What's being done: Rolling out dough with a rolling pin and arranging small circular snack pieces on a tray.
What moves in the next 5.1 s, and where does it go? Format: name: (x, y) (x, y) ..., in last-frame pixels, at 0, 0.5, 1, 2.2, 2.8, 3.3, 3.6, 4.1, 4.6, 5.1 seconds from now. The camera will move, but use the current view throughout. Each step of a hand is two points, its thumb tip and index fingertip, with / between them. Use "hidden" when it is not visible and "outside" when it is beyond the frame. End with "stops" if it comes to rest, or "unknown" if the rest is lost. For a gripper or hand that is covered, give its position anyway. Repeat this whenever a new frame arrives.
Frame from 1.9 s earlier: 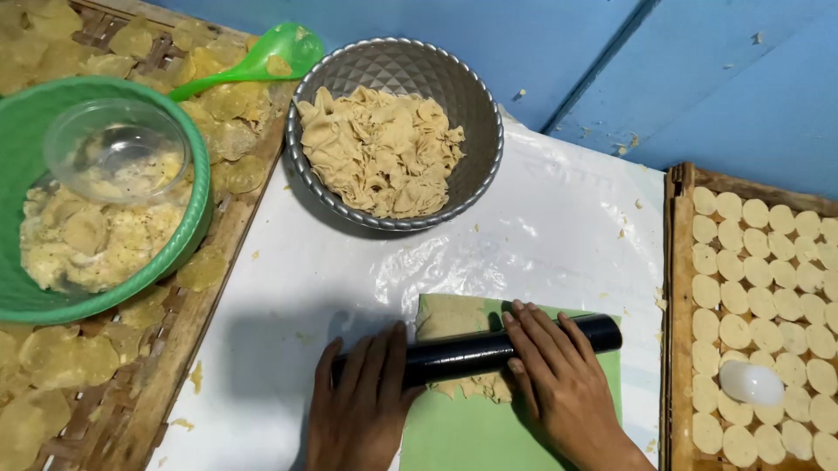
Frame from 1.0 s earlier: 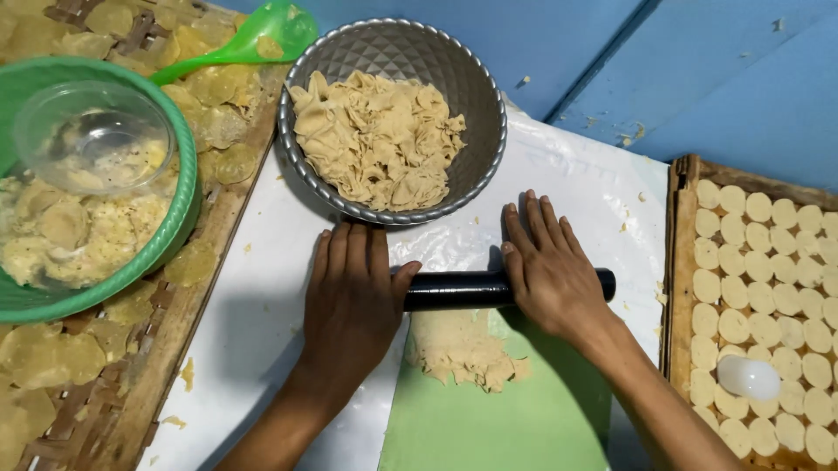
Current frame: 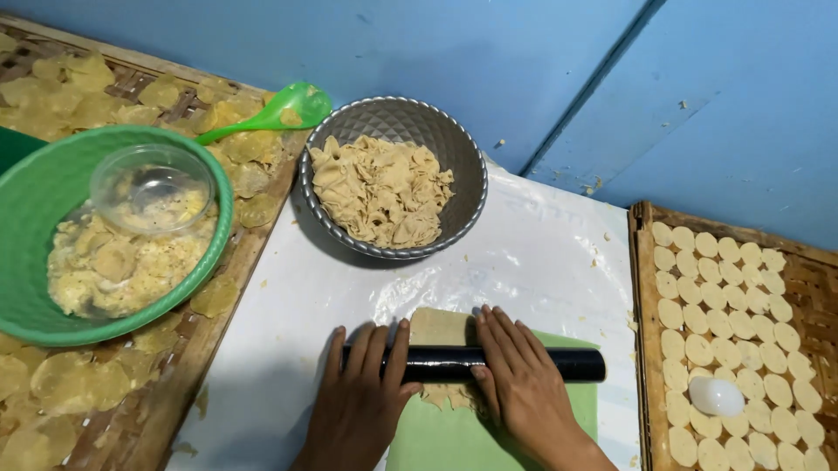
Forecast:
black rolling pin: (469, 364) (471, 300) (467, 291) (496, 366) (492, 368) (492, 370) (484, 384) (484, 418) (482, 461) (491, 388)
flattened dough sheet: (445, 356) (453, 364) (458, 367) (457, 379) (453, 377) (451, 374) (450, 368) (449, 369) (454, 376) (467, 408)
left hand: (421, 383)/(407, 325) (418, 285)/(396, 264) (410, 320)/(404, 283) (439, 333)/(422, 296) (445, 335)/(433, 288) (450, 305)/(436, 270) (442, 333)/(425, 288) (439, 422)/(421, 359) outside/(409, 435) (466, 335)/(442, 285)
right hand: (471, 365)/(473, 319) (484, 232)/(501, 208) (507, 254)/(503, 239) (513, 341)/(531, 293) (512, 350)/(532, 303) (525, 301)/(546, 279) (522, 343)/(536, 296) (521, 431)/(537, 373) outside/(532, 454) (530, 337)/(542, 306)

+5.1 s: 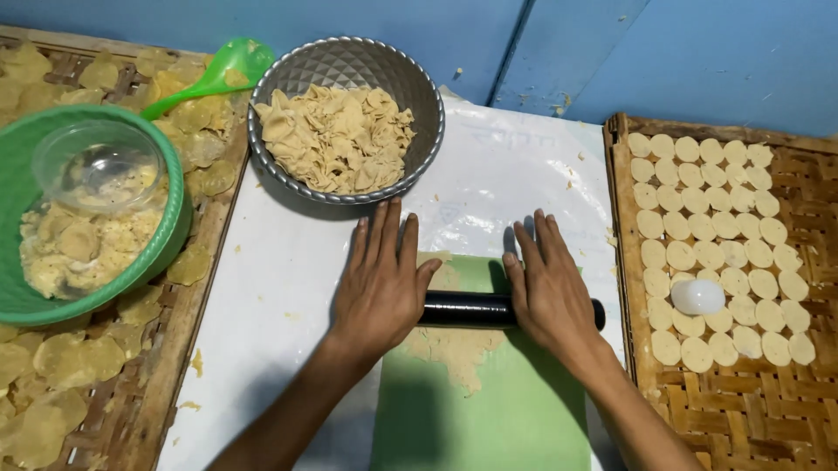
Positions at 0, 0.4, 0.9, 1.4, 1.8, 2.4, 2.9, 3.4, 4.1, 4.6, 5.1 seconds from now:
black rolling pin: (471, 310) (470, 303) (473, 301) (446, 221) (427, 221) (425, 228) (422, 232) (468, 290) (459, 271) (455, 257) (453, 255)
flattened dough sheet: (449, 330) (448, 319) (435, 320) (422, 291) (428, 287) (428, 292) (421, 291) (414, 306) (425, 302) (417, 301) (416, 302)
left hand: (439, 261)/(412, 218) (434, 267)/(414, 227) (450, 324)/(416, 293) (393, 280)/(367, 251) (383, 277)/(355, 255) (383, 284)/(356, 263) (382, 286)/(356, 266) (436, 327)/(397, 303) (433, 256)/(406, 214) (436, 227)/(403, 190) (433, 226)/(404, 190)
right hand: (505, 257)/(517, 227) (503, 272)/(511, 229) (458, 371)/(464, 349) (472, 281)/(465, 279) (487, 245)/(481, 255) (457, 325)/(483, 295) (451, 267)/(454, 250) (599, 242)/(580, 224) (467, 245)/(470, 202) (459, 221)/(465, 185) (456, 212)/(459, 181)

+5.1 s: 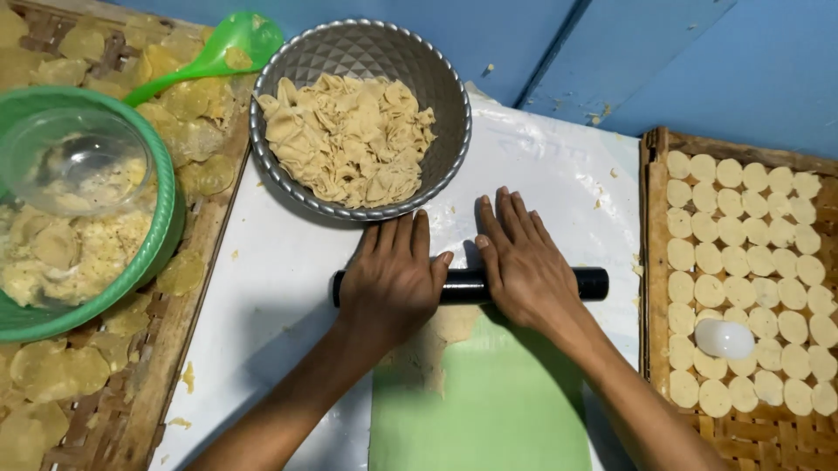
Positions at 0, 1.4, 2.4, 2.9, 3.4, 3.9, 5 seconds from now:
black rolling pin: (470, 285) (477, 272) (465, 243) (449, 228) (447, 227) stops
flattened dough sheet: (427, 334) (428, 335) (421, 333) (416, 334) (424, 334) (421, 339) (438, 348)
left hand: (451, 255)/(422, 212) (429, 269)/(419, 233) (396, 240)/(400, 219) (380, 225)/(378, 217) (380, 223)/(377, 218) (381, 223)/(376, 218) (379, 226)/(372, 227)
right hand: (477, 240)/(481, 202) (481, 216)/(493, 181) (440, 279)/(452, 260) (405, 274)/(400, 269) (402, 258)/(407, 283) (377, 280)/(385, 289) (522, 338)/(513, 309)

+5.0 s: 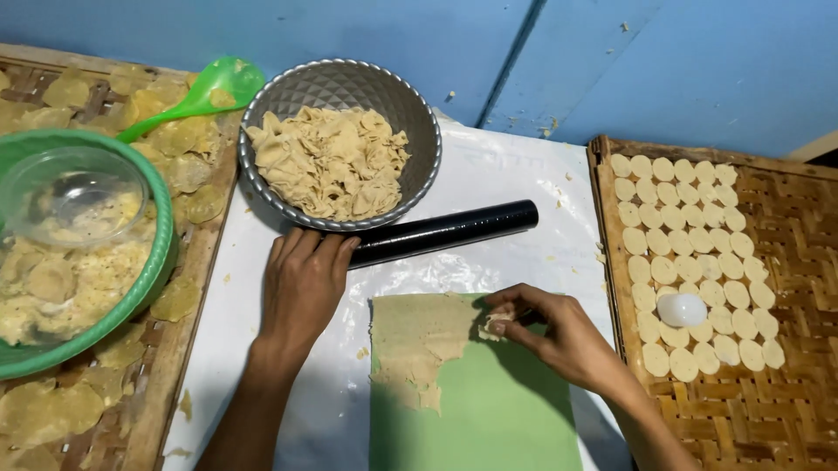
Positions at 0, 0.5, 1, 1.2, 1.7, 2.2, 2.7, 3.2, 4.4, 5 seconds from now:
black rolling pin: (412, 238) (432, 260) (457, 288) (464, 311) (472, 341) (468, 319) (467, 310) (464, 283) (462, 270) (463, 268)
flattened dough sheet: (416, 340) (416, 340) (416, 340) (416, 340) (431, 364) (431, 344) (436, 336) (430, 339) (429, 346) (429, 346)
left hand: (353, 241)/(346, 243) (395, 289)/(397, 243) (414, 320)/(412, 274) (420, 340)/(420, 295) (417, 357)/(441, 322) (454, 341)/(429, 282) (452, 316)/(427, 260) (457, 265)/(436, 217) (416, 252)/(395, 264) (432, 277)/(415, 255)
right hand: (497, 329)/(486, 304) (500, 351)/(493, 322) (502, 349)/(502, 333) (508, 376)/(502, 334) (527, 346)/(527, 296) (521, 322)/(529, 269) (518, 294)/(522, 247) (506, 230)/(516, 197) (510, 288)/(509, 283) (478, 313)/(480, 305)

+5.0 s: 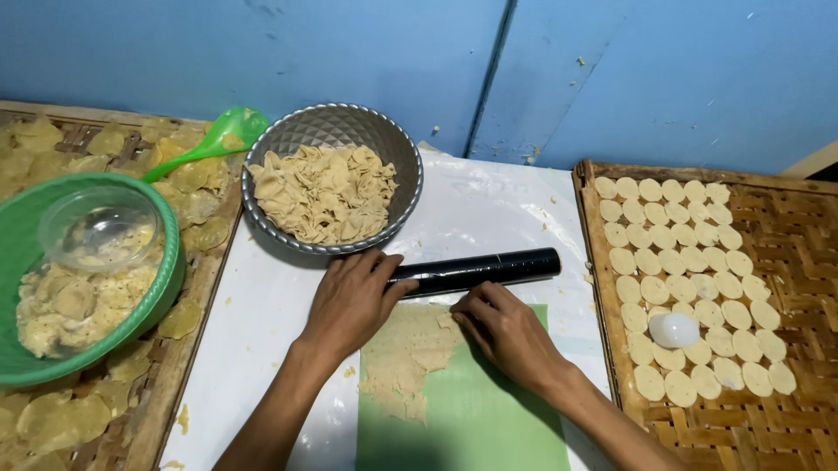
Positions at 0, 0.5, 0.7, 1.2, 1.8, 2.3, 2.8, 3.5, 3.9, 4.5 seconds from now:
black rolling pin: (443, 276) (457, 312) (454, 337) (449, 326) (446, 282) (437, 270) (432, 265) (434, 264) stops
left hand: (412, 284)/(399, 265) (427, 339)/(416, 296) (425, 366)/(418, 323) (427, 340)/(404, 289) (406, 284)/(399, 253) (383, 273)/(386, 260) (381, 266)/(383, 259) (381, 266)/(384, 259) (373, 267)/(375, 260) (369, 263)/(368, 263)
right hand: (454, 317)/(457, 310) (492, 329)/(498, 288) (484, 349)/(478, 306) (479, 333)/(479, 287) (468, 236)/(472, 211) (467, 283)/(461, 269) (468, 290)/(466, 285) (433, 291)/(433, 288) (439, 273)/(435, 267) (486, 328)/(490, 316)

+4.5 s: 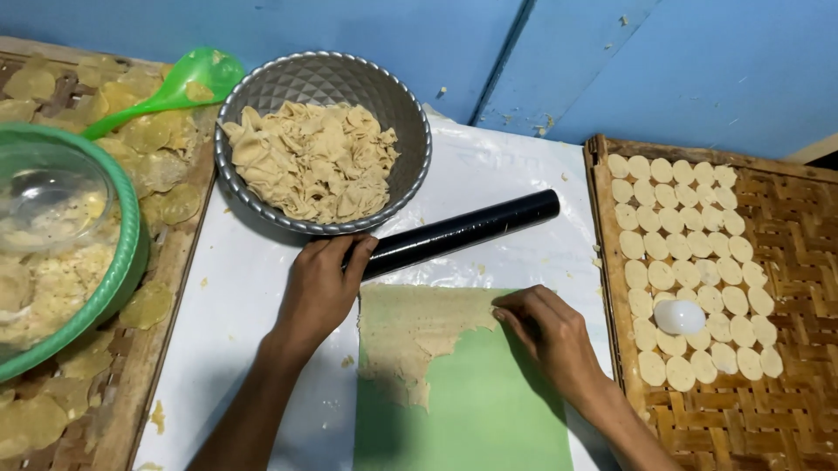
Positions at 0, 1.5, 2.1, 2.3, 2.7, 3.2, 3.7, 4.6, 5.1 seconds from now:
black rolling pin: (439, 239) (457, 250) (492, 295) (490, 338) (455, 317) (449, 302) (429, 265) (420, 242) (421, 242)
flattened dough sheet: (410, 334) (410, 334) (410, 334) (410, 348) (399, 352) (408, 347) (417, 333) (418, 315) (421, 306)
left hand: (369, 245)/(366, 244) (415, 291)/(389, 253) (437, 329)/(420, 287) (427, 371)/(415, 323) (397, 320)/(385, 263) (400, 303)/(388, 263) (384, 292)/(372, 247) (377, 278)/(353, 245) (377, 277)/(354, 246)
right hand: (495, 317)/(499, 304) (519, 329)/(522, 323) (546, 360)/(542, 340) (556, 346)/(569, 311) (512, 293)/(508, 247) (508, 255)/(502, 215) (522, 262)/(517, 251) (417, 362)/(413, 346) (409, 352)/(398, 339)

